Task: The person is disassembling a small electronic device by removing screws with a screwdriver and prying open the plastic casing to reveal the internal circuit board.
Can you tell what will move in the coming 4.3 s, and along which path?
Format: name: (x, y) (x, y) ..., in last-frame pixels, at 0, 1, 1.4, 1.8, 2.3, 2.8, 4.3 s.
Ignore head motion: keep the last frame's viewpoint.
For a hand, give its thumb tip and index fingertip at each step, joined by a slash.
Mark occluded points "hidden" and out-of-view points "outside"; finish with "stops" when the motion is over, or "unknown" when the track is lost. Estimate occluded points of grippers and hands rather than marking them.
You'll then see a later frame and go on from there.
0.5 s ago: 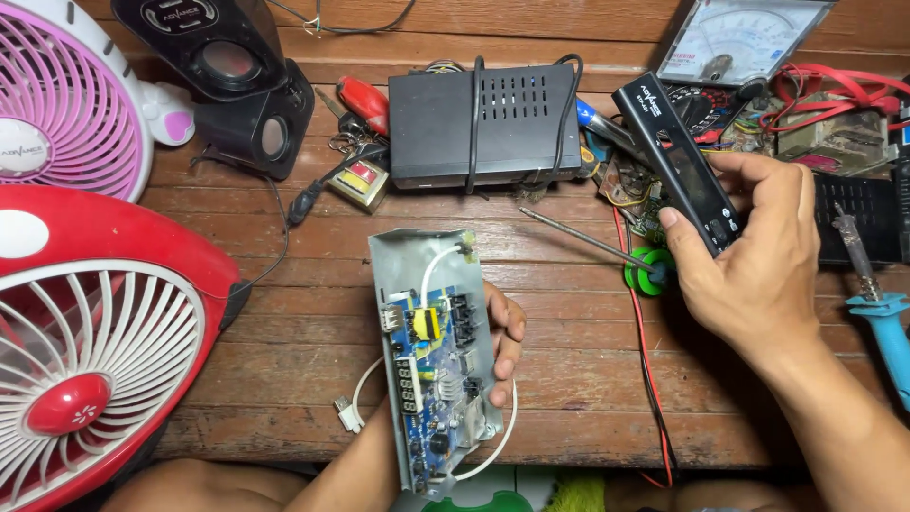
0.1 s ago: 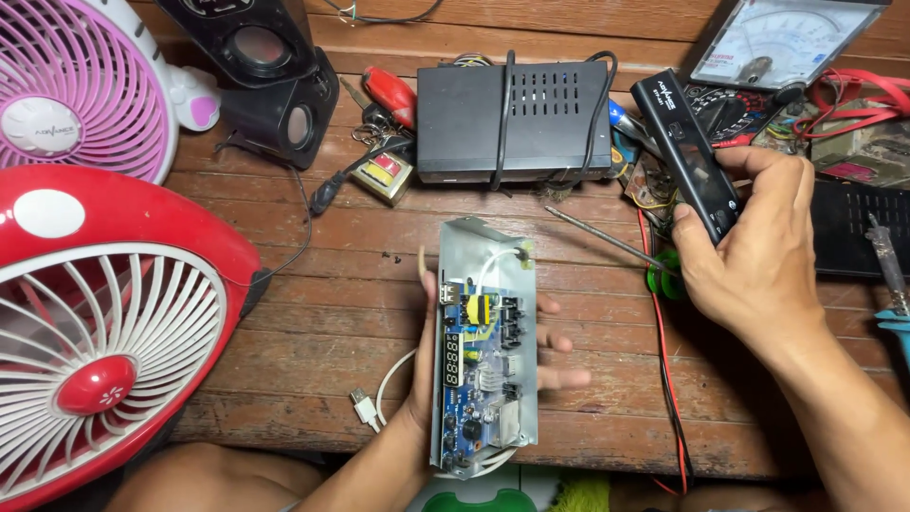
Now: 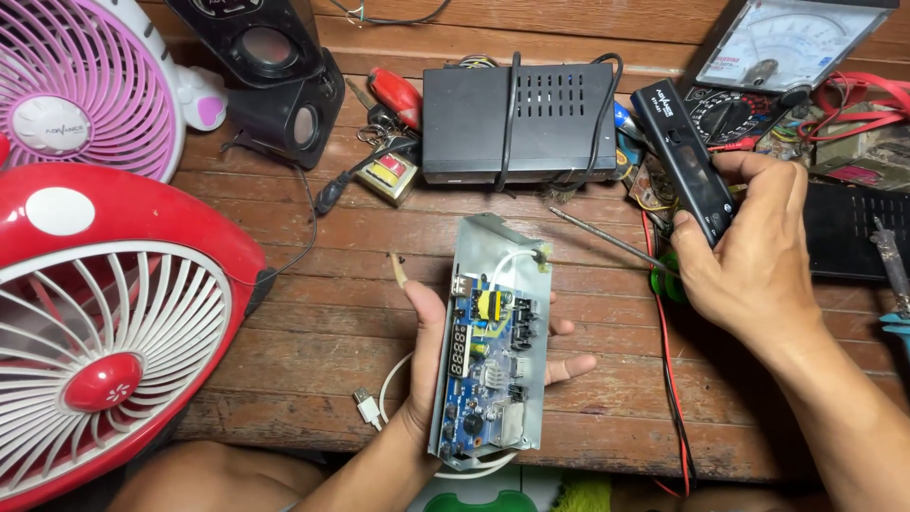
open metal chassis with blue circuit board: (492, 341) (527, 371) (529, 342) (522, 312) (544, 303) (562, 301) (554, 308)
black plastic front panel: (685, 161) (313, 288) (338, 279) stops
left hand: (407, 287)/(543, 282) (481, 288)/(550, 301) (466, 266)/(549, 270) (464, 289)/(529, 264) (478, 319)/(498, 258) (459, 277)/(471, 243) (477, 271)/(476, 251)
right hand: (694, 219)/(731, 167) (313, 232)/(286, 252) (420, 222)/(389, 171) (594, 385)/(615, 304) (594, 412)/(637, 275) (619, 372)/(649, 257) (779, 308)/(791, 295)

